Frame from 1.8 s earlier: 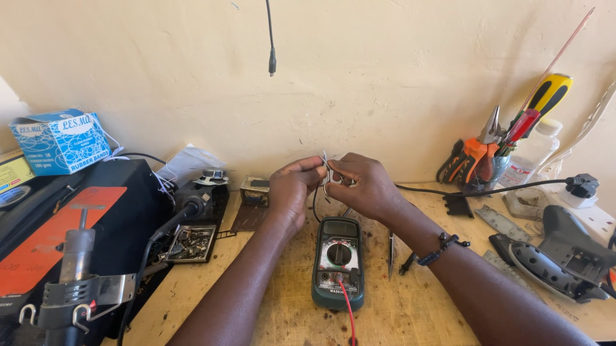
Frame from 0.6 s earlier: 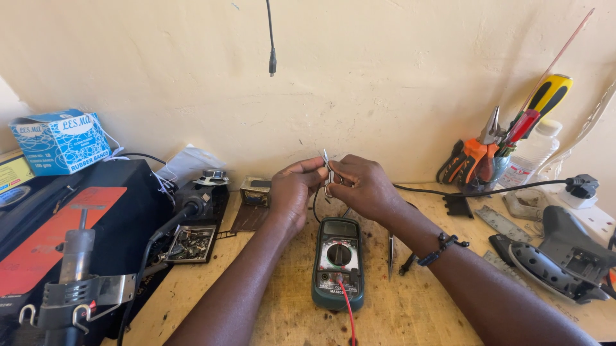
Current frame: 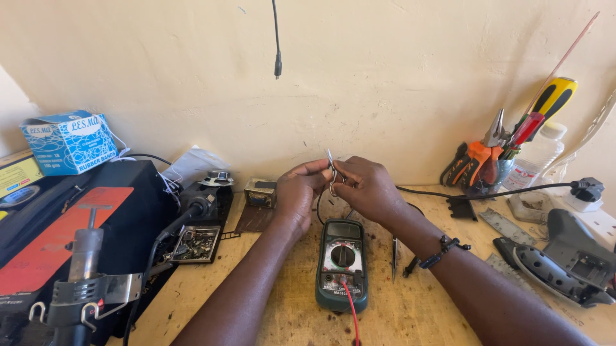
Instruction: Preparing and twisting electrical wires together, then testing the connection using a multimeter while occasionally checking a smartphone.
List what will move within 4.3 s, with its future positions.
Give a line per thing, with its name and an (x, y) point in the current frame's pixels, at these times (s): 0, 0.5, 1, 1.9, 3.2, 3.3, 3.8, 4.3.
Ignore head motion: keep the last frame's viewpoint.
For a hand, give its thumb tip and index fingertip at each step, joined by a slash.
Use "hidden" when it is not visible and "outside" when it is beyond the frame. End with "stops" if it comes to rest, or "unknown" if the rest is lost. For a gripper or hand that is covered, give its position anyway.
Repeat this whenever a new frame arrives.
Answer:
small metal scissors: (333, 173) (330, 176) (332, 171) (338, 180) (339, 202) stops
black test lead with probe: (319, 210) (315, 209) (322, 213) (317, 208) (318, 213) (318, 216) (396, 198) (387, 197)
left hand: (333, 174)/(327, 159) (326, 170)/(322, 157) (339, 164)/(333, 154) (328, 167)/(324, 157) (333, 167)/(332, 163) (332, 170)/(333, 168) (342, 178)/(339, 174) (339, 176)/(341, 178)
right hand: (332, 182)/(331, 157) (325, 186)/(327, 164) (329, 184)/(334, 165) (346, 188)/(335, 166) (330, 188)/(328, 181) (333, 174)/(329, 173) (197, 162)/(190, 158) outside

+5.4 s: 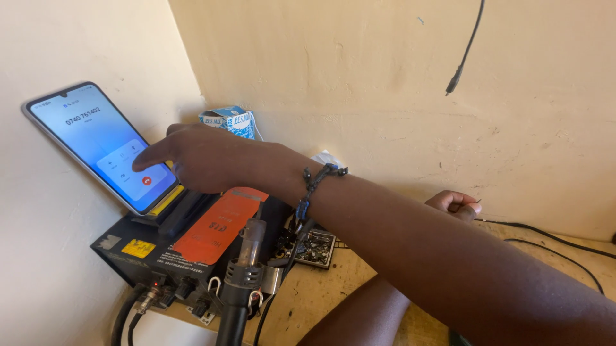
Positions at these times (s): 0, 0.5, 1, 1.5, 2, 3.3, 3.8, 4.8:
small metal scissors: (482, 236) (482, 236) (482, 236) (482, 227) (495, 222) (490, 214) (492, 215) (499, 216)
black test lead with probe: (539, 245) (516, 239) (495, 233) (438, 242) (442, 245) (442, 237) (444, 241) (439, 242)
left hand: (479, 212)/(474, 206) (475, 212)/(472, 202) (439, 200)/(439, 193) (459, 197)/(455, 191) (468, 202)/(461, 196) (464, 194)/(453, 186) (472, 200)/(459, 188) (468, 205)/(458, 190)
right hand: (181, 160)/(137, 164) (243, 148)/(202, 147) (457, 192)/(443, 190) (473, 231)/(467, 228) (472, 226)/(472, 213) (472, 233)/(467, 202) (468, 222)/(471, 194) (464, 219)/(468, 193)

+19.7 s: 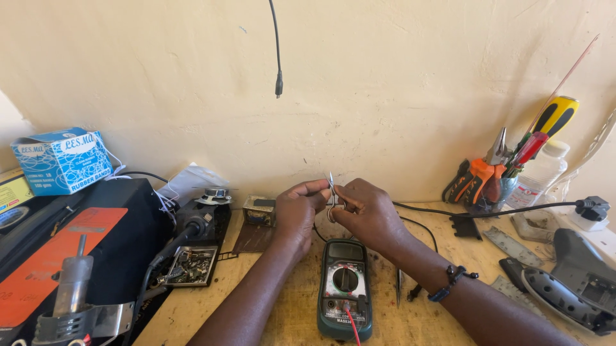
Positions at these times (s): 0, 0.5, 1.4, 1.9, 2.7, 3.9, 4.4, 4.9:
right hand: (329, 207)/(332, 182) (327, 205)/(330, 180) (329, 203)/(332, 179) (331, 204)/(332, 183) (331, 206)/(333, 185) (331, 206)/(332, 181) (337, 199)/(338, 178) (408, 207)/(398, 207)

